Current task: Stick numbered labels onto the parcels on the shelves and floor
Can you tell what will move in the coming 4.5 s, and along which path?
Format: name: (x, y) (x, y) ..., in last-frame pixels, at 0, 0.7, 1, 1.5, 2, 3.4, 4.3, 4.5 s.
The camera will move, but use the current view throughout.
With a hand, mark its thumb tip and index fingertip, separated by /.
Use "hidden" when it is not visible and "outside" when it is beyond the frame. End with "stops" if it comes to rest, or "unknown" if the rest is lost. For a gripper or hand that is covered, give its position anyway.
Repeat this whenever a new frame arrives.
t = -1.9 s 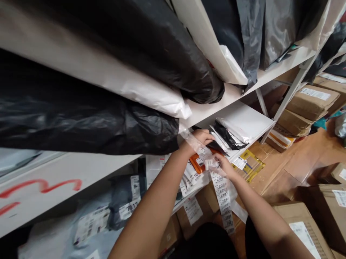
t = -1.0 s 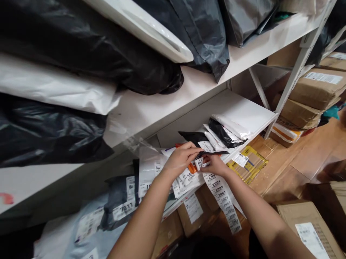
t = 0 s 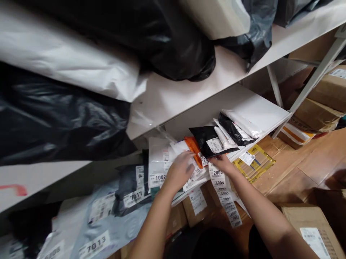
strip of numbered labels: (224, 193) (224, 192) (226, 195) (227, 195) (229, 193) (229, 188) (233, 190) (235, 189)
white label numbered 2001: (208, 161) (210, 160) (210, 158) hidden hidden (206, 153) (209, 157) (209, 158)
flat black mailer parcel: (208, 141) (208, 141) (208, 141) (209, 137) (212, 134) (210, 138) stops
left hand: (190, 164)/(196, 155) (199, 159)/(207, 148) (201, 158)/(207, 145) (215, 149)/(215, 143) (216, 151)/(216, 141) (206, 154)/(207, 154) (204, 159)/(206, 152) (204, 161)/(208, 153)
right hand: (206, 159)/(206, 156) (208, 160)/(210, 162) (210, 162)/(215, 160) (212, 165)/(214, 162) (221, 171)/(221, 167) (209, 155)/(210, 153) (211, 160)/(219, 150) (214, 157)/(222, 157)

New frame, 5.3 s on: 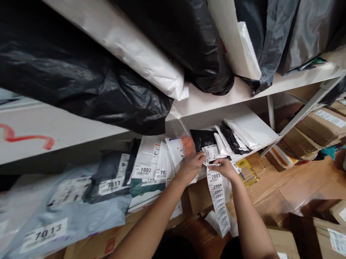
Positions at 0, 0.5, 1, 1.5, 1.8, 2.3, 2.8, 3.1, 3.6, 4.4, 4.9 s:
strip of numbered labels: (219, 199) (223, 196) (226, 201) (230, 190) (230, 194) (230, 200) (234, 212) (229, 213) (221, 194) (216, 188) (214, 190)
left hand: (198, 162)/(206, 160) (197, 163)/(203, 160) (196, 164)/(202, 160) (200, 163)/(204, 158) (205, 164)/(207, 159) (205, 168)/(213, 166) (242, 204)/(237, 192) (233, 193)/(229, 198) (219, 149)/(226, 150) (220, 150)/(222, 149) (219, 149)/(221, 150)
right hand: (208, 167)/(214, 167) (219, 167)/(220, 164) (204, 165)/(203, 160) (206, 165)/(203, 166) (209, 166)/(205, 166) (239, 181)/(238, 168) (241, 205)/(236, 182) (238, 189)/(241, 183) (227, 159)/(228, 158) (222, 151)/(228, 152) (223, 154)/(228, 158)

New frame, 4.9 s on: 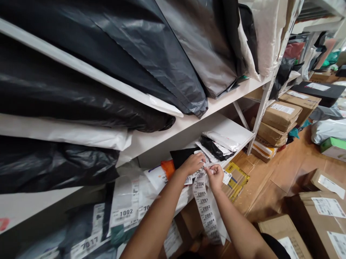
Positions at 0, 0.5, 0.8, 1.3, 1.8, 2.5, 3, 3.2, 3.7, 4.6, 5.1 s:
strip of numbered labels: (205, 205) (210, 202) (210, 204) (217, 214) (220, 203) (221, 199) (213, 196) (214, 197) (217, 195) (217, 196) (218, 200)
small white mailer parcel: (200, 155) (200, 156) (200, 156) (200, 157) (200, 158) (201, 155) (200, 156) (200, 156) (200, 165) (198, 167) (198, 167)
left hand: (202, 163)/(204, 164) (202, 163)/(204, 164) (204, 165)/(207, 164) (209, 172)/(208, 164) (216, 170)/(217, 166) (207, 161)/(213, 162) (207, 160)/(208, 160) (208, 163)/(207, 161) (202, 157)/(205, 152) (203, 158)/(205, 156) (200, 159)/(206, 156)
right hand: (205, 168)/(212, 169) (205, 166)/(214, 166) (205, 167)/(215, 165) (210, 181)/(212, 181) (223, 173)/(222, 171) (217, 165)/(217, 169) (210, 162)/(211, 169) (210, 162)/(212, 170) (214, 159)/(214, 167) (214, 160)/(214, 166) (219, 164)/(218, 170)

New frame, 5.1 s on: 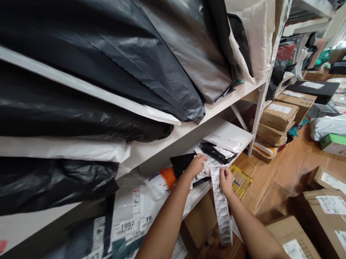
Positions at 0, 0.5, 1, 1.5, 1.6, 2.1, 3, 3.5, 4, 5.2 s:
strip of numbered labels: (222, 205) (219, 194) (216, 190) (217, 188) (216, 188) (237, 198) (220, 190) (222, 198) (233, 193) (220, 200)
slim white mailer parcel: (202, 155) (198, 154) (196, 153) (196, 155) (196, 155) (201, 153) (189, 160) stops
crumpled black plastic parcel: (215, 153) (215, 153) (215, 153) (215, 153) (215, 153) (215, 149) (207, 155) (204, 158) (204, 157) (199, 157)
left hand: (201, 164)/(208, 161) (199, 153)/(201, 152) (200, 153)/(198, 151) (195, 151)/(196, 151) (195, 151)/(197, 152) (216, 168)/(217, 161) (201, 166)/(202, 159) (200, 165)/(202, 164) (197, 166)/(206, 160) (204, 178)/(204, 181)
right hand: (221, 167)/(220, 174) (208, 155)/(207, 159) (205, 151)/(204, 154) (202, 153)/(206, 156) (202, 154)/(207, 159) (225, 166)/(224, 150) (216, 160)/(216, 164) (214, 164)/(213, 163) (216, 162)/(219, 151) (216, 174)/(214, 177)

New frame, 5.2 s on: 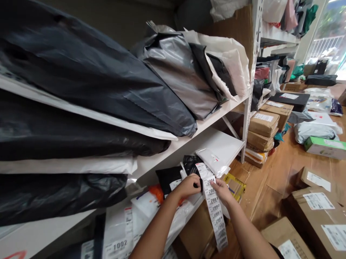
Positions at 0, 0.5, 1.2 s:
strip of numbered labels: (214, 207) (209, 213) (217, 222)
left hand: (199, 187)/(199, 191) (202, 182)/(198, 183) (198, 182)/(199, 179)
right hand: (210, 182)/(208, 186) (201, 182)/(202, 189) (204, 192)/(208, 194)

